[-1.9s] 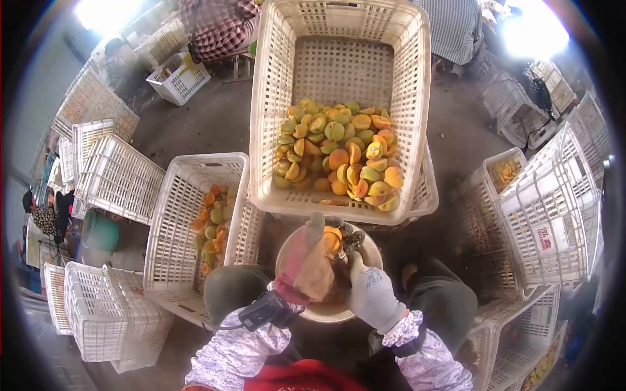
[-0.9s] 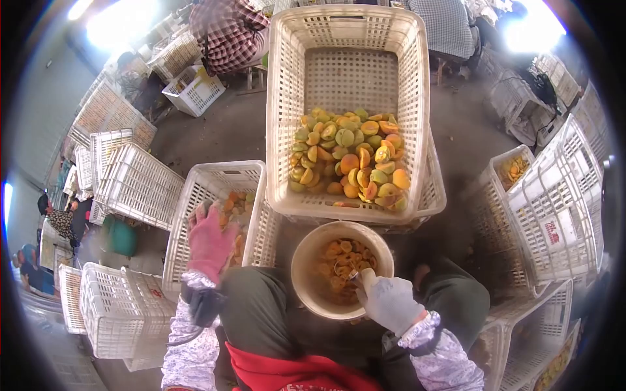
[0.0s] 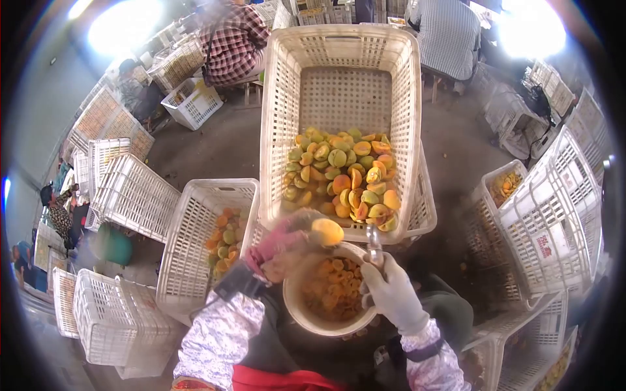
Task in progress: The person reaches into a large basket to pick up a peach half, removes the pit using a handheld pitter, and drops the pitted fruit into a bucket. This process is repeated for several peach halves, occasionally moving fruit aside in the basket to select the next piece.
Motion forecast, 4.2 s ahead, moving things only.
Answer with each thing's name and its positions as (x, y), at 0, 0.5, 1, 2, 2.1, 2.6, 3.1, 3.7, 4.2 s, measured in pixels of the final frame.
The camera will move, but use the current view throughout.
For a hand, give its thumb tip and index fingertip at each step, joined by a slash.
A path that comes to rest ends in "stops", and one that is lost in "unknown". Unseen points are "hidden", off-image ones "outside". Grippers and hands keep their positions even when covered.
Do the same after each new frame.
metal peach pitter with wooden handle: (375, 252) (343, 269) (333, 274) (336, 276) (338, 277) (342, 269) (346, 276) (341, 279) (352, 266)
peach half: (327, 232) (324, 254) (320, 255) (327, 256) (329, 258) (330, 252) (334, 265) (333, 262) (344, 249)
left hand: (313, 231)/(322, 218) (310, 229)/(334, 233) (302, 227)/(330, 231) (312, 232)/(333, 238) (321, 233)/(339, 240) (316, 233)/(337, 233) (323, 238)/(341, 251) (318, 230)/(340, 244) (325, 239)/(341, 237)
right hand: (363, 272)/(364, 267) (341, 287)/(351, 270) (329, 294)/(336, 274) (331, 293)/(330, 284) (335, 294)/(334, 284) (339, 287)/(343, 270) (343, 297)/(350, 273) (334, 296)/(345, 268) (341, 277)/(341, 274)

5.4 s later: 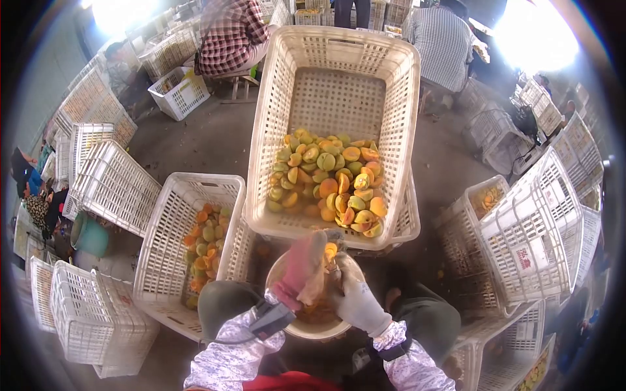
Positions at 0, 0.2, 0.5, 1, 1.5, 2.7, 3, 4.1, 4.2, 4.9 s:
metal peach pitter with wooden handle: (335, 269) (332, 279) (327, 283) (333, 299) (356, 283) (327, 270) (323, 279) (324, 289) (324, 291) (350, 296)
left hand: (320, 233)/(331, 248) (315, 236)/(326, 249) (300, 237)/(316, 249) (231, 221)/(226, 212) (298, 198)/(292, 194) (302, 236)/(321, 241) (309, 238)/(322, 246) (313, 251)/(328, 250) (297, 240)/(310, 235) (299, 189)/(287, 178)
right hand: (331, 287)/(335, 272) (328, 298)/(329, 283) (322, 302)/(328, 302) (336, 305)/(345, 303) (359, 295)/(366, 285) (323, 292)/(332, 271) (319, 298)/(321, 284) (321, 310)/(323, 312) (322, 311)/(326, 309) (349, 303)/(359, 300)

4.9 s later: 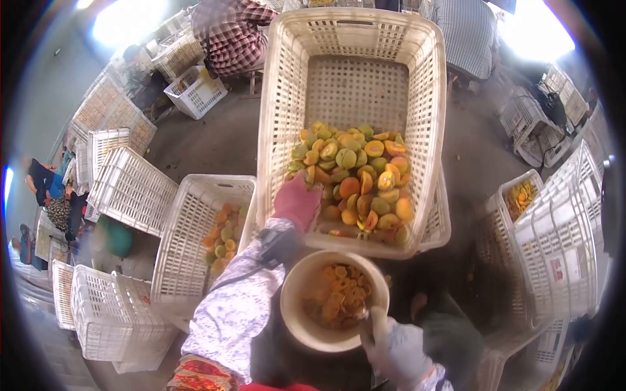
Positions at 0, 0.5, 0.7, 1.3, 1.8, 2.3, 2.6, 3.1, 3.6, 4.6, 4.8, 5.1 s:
metal peach pitter with wooden handle: (365, 317) (369, 300) (357, 281) (345, 289) (336, 305) (345, 318) (347, 324) (365, 309) (344, 282) (341, 288) (341, 291) (346, 303)
peach half: hidden (320, 192) (338, 249) (332, 272) (339, 278) (240, 250) hidden hidden hidden hidden hidden hidden
peach half: hidden hidden (313, 205) (313, 205) (313, 205) (313, 205) (313, 205) (317, 232) (323, 268) (330, 272) (330, 276) (337, 285)
left hand: (316, 191)/(302, 178) (315, 192)/(317, 176) (327, 244)/(340, 229) (310, 249)/(326, 259) (335, 279)/(341, 265) (224, 228)/(239, 225) (277, 228)/(268, 204) (314, 201)/(308, 188) (295, 255)/(316, 256) (310, 256)/(322, 251) (323, 259)/(329, 256) (331, 253)/(339, 265)
right hand: (363, 325)/(375, 322) (365, 316)/(376, 307) (357, 306)/(366, 286) (340, 310)/(351, 293) (334, 321)/(337, 319) (343, 333)/(351, 324) (354, 332)/(360, 327) (365, 320)/(373, 303) (346, 303)/(352, 279) (341, 305)/(351, 298) (341, 311)/(352, 298) (344, 319)/(347, 303)

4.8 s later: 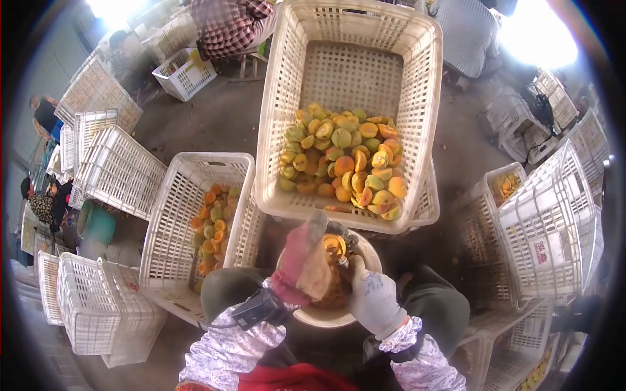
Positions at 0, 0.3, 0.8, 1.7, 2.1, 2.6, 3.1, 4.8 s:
metal peach pitter with wooden handle: (343, 261) (348, 273) (345, 282) (371, 276) (381, 253) (357, 256) (352, 266) (342, 281)
peach half: hidden hidden hidden hidden (342, 198) (349, 238) (348, 247) (299, 218)
left hand: (328, 226)/(332, 225) (335, 221)/(341, 235) (324, 208)/(339, 227) (344, 181)/(346, 171) (336, 197)/(345, 183) (335, 224)/(351, 221) (341, 217)/(357, 231) (280, 192)/(300, 199)
right hand: (344, 280)/(354, 267) (347, 289)/(349, 273) (339, 300)/(344, 303) (377, 290)/(380, 281) (378, 269)/(387, 259) (356, 275)/(365, 254) (350, 288)/(357, 266) (344, 306)/(339, 288)

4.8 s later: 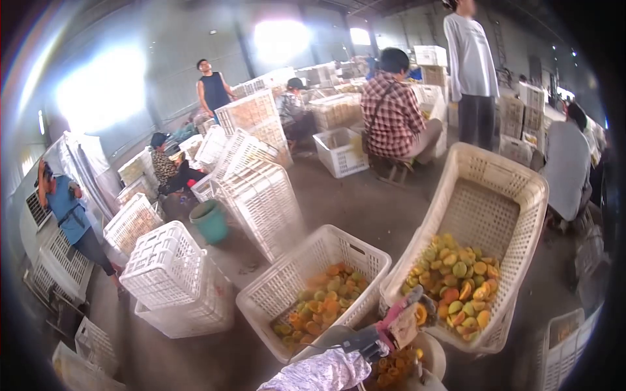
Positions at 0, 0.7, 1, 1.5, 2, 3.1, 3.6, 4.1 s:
metal peach pitter with wooden handle: (419, 368) (424, 375) (428, 375) (440, 369) (447, 334) (445, 341) (432, 346) hidden
peach half: hidden hidden hidden hidden (446, 317) (444, 326) (437, 329) (442, 333)
left hand: (416, 293)/(427, 302) (405, 292)/(406, 279) (469, 274)/(469, 263) (444, 292)/(445, 276) (438, 310)/(451, 313) (445, 305)/(448, 309) (443, 306)/(444, 314) (446, 320)/(445, 323)
right hand: (410, 386)/(413, 373) (418, 385)/(428, 383) (424, 384)/(435, 376) (431, 379)/(445, 371) (442, 348)/(453, 338) (437, 361)/(451, 344) (425, 360)/(435, 346) (426, 359)/(435, 348)

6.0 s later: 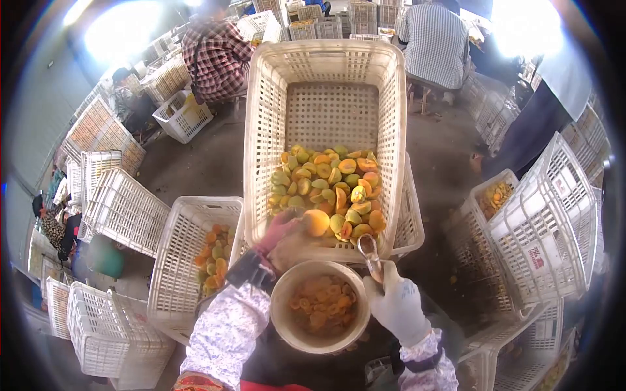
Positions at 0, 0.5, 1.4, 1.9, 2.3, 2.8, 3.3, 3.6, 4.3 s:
metal peach pitter with wooden handle: (373, 262) (329, 270) (329, 267) (321, 280) (316, 282) (312, 292) (331, 317) (369, 285) (334, 277)
peach half: (315, 223) (316, 253) (310, 255) (305, 259) (304, 262) (303, 269) hidden hidden hidden
left hand: (303, 218)/(305, 214) (312, 268)/(310, 250) (295, 243)/(315, 234) (296, 234)/(315, 245) (292, 238)/(310, 248) (290, 239)/(311, 254) (220, 252)/(210, 234) (335, 231)/(336, 213) (326, 275)/(327, 244)
right hand: (367, 279)/(375, 271) (332, 289)/(337, 276) (328, 289)/(332, 275) (323, 297)/(324, 282) (317, 303)/(315, 282) (308, 317)/(306, 318) (336, 328)/(346, 318) (369, 297)/(377, 288) (338, 293)/(344, 278)

